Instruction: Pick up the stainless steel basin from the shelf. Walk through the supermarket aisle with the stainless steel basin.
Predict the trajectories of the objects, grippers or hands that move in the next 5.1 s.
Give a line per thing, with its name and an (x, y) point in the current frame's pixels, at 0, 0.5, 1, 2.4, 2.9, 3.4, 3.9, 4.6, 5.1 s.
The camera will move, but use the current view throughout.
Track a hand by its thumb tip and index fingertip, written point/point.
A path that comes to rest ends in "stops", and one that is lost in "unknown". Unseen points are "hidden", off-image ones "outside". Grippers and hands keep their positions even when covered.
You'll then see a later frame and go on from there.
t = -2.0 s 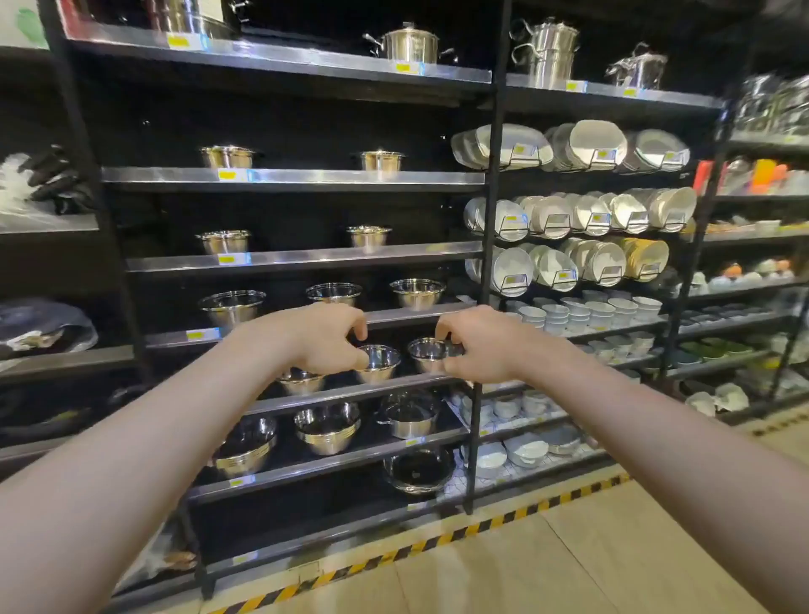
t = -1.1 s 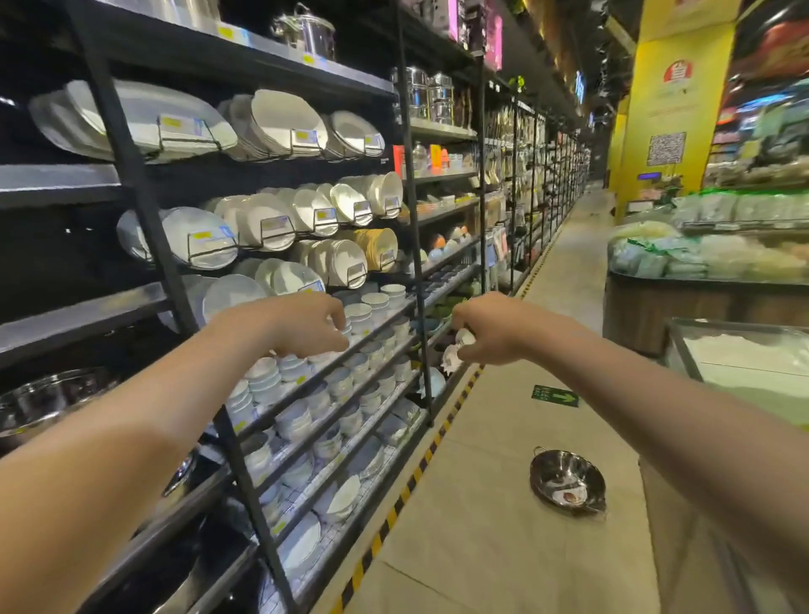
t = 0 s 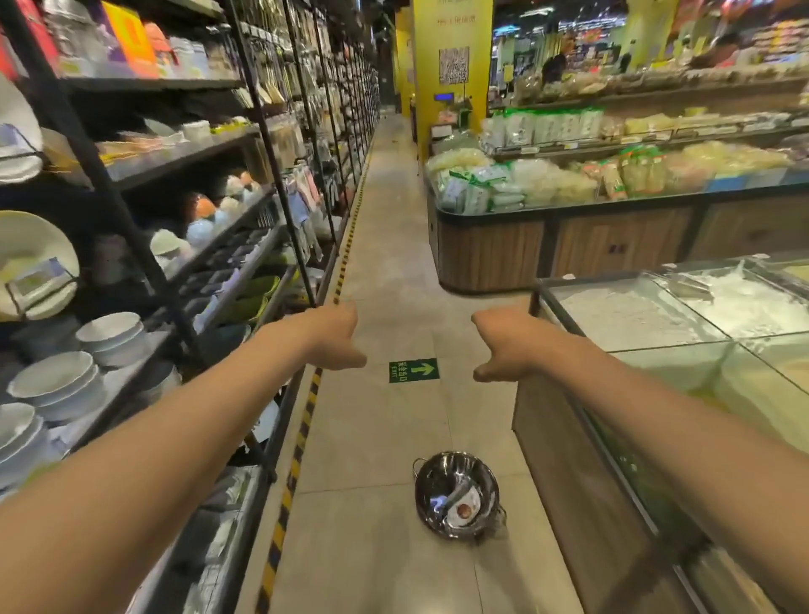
divided stainless steel basin with two handles: (456, 495) (456, 495) (452, 496) (438, 449) (425, 322) (420, 202) (414, 189) (128, 266) hidden
left hand: (366, 357)/(353, 328) (419, 412)/(403, 392) (423, 490)/(405, 479) (417, 444)/(406, 441) (397, 311)/(385, 316) (387, 182)/(361, 185) (369, 174)/(343, 178) outside unknown
right hand: (470, 377)/(478, 335) (470, 428)/(480, 405) (474, 504)/(494, 485) (456, 452)/(480, 433) (455, 321)/(475, 318) (457, 200)/(484, 203) (454, 178)/(482, 178) (199, 230)/(240, 216) outside

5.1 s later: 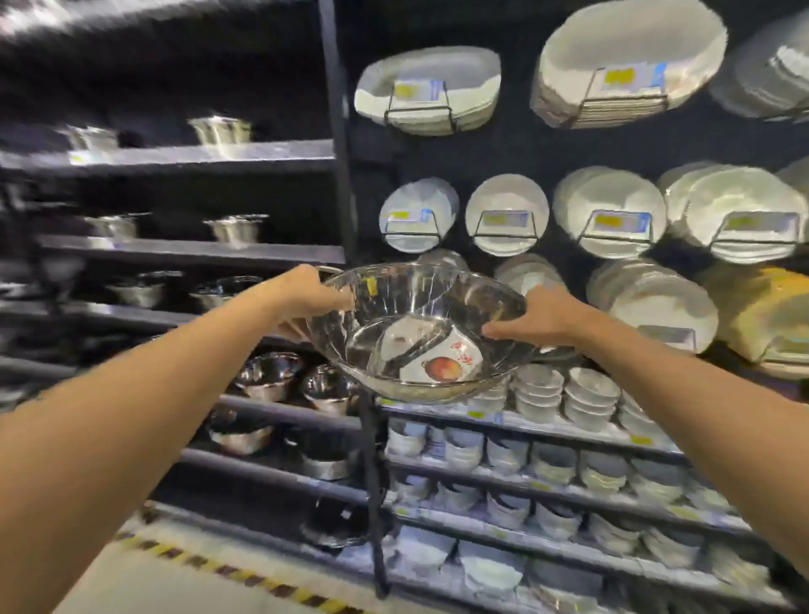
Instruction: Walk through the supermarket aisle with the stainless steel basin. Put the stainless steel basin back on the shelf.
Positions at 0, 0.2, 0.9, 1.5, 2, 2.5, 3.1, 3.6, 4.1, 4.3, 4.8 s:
divided stainless steel basin with two handles: (417, 332) (313, 344) outside outside outside outside (10, 317) (82, 409) (162, 469) (156, 492) (147, 539)
left hand: (354, 302)/(323, 305) (244, 318)/(197, 315) outside outside outside outside (53, 307)/(34, 310) (116, 405)/(99, 409) (154, 444)/(140, 448) (147, 464)/(134, 470) (156, 512)/(141, 519)
right hand: (481, 330)/(516, 328) (378, 335)/(414, 327) outside outside outside outside/(34, 287) (94, 323)/(129, 329) (158, 419)/(181, 428) (200, 460)/(222, 466) (193, 479)/(219, 483) (201, 526)/(221, 534)

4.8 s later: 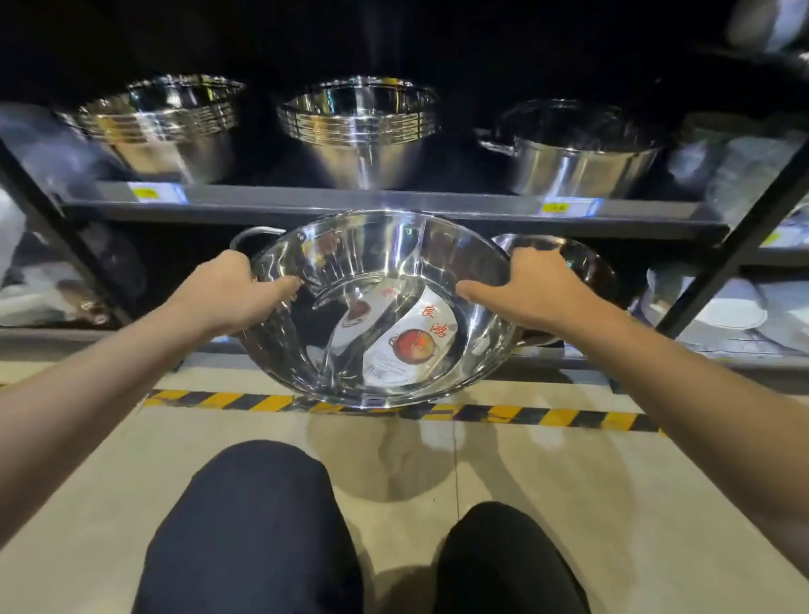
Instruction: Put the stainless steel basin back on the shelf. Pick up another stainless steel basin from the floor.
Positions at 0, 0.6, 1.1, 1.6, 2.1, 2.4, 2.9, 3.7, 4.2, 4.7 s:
divided stainless steel basin with two handles: (382, 309) (380, 313) (372, 305) (375, 295) (367, 279) (374, 271) (387, 258) stops
left hand: (299, 277)/(258, 301) (335, 314)/(318, 331) (336, 311)/(325, 323) (349, 341)/(340, 329) (355, 322)/(327, 307) (370, 316)/(336, 294) (357, 311)/(342, 299) outside unknown
right hand: (458, 286)/(513, 298) (438, 315)/(469, 314) (429, 312)/(455, 308) (395, 348)/(437, 340) (394, 325)/(433, 311) (405, 315)/(438, 308) (416, 315)/(443, 307) outside unknown

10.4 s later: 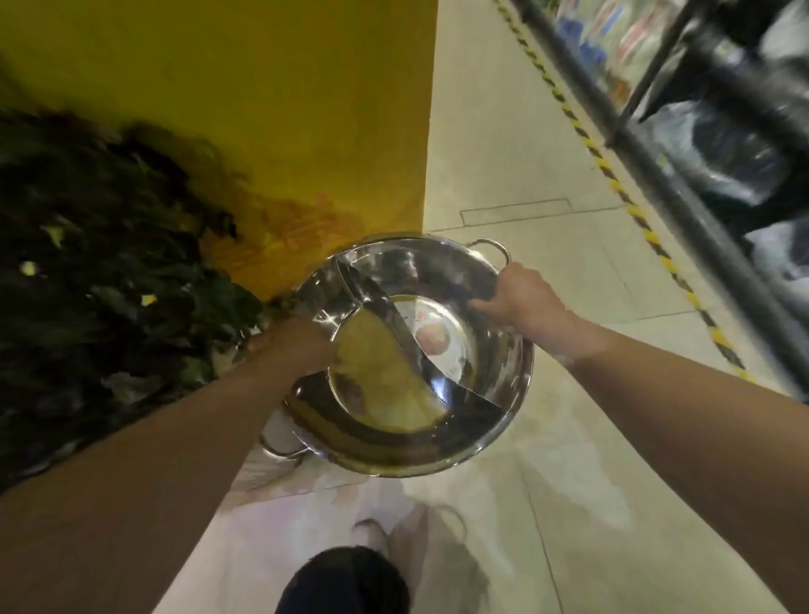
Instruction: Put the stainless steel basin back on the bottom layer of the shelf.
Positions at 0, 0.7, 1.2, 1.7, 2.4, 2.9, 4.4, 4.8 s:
divided stainless steel basin with two handles: (402, 353) outside hidden hidden hidden outside outside outside

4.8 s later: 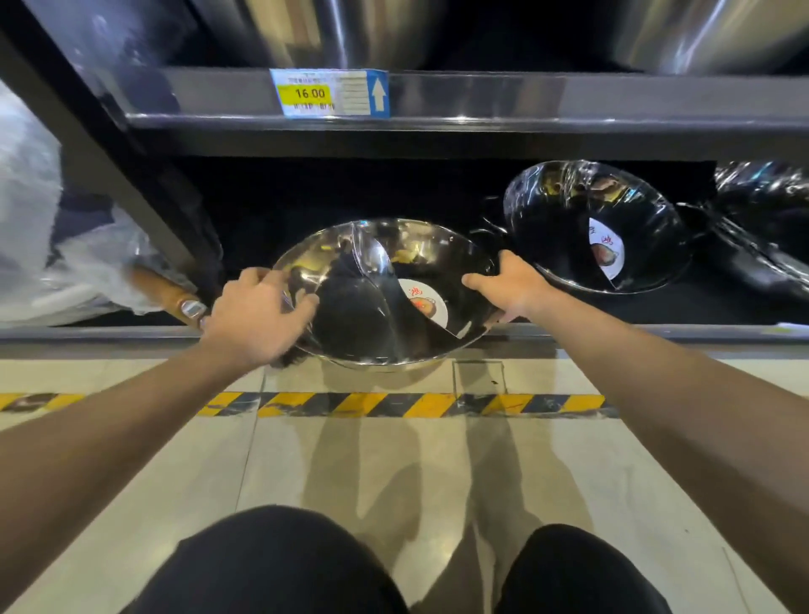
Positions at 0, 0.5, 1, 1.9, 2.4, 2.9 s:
divided stainless steel basin with two handles: (384, 292) (388, 293) (375, 247) (363, 228) stops
left hand: (313, 294)/(284, 288) (355, 355)/(292, 334) (355, 306)/(314, 305) (342, 331)/(311, 286) (331, 312)/(298, 271) (370, 348)/(365, 288)
right hand: (463, 279)/(485, 269) (438, 357)/(467, 325) (414, 303)/(459, 270) (404, 312)/(434, 265) (444, 305)/(456, 265) (565, 332)/(596, 285)

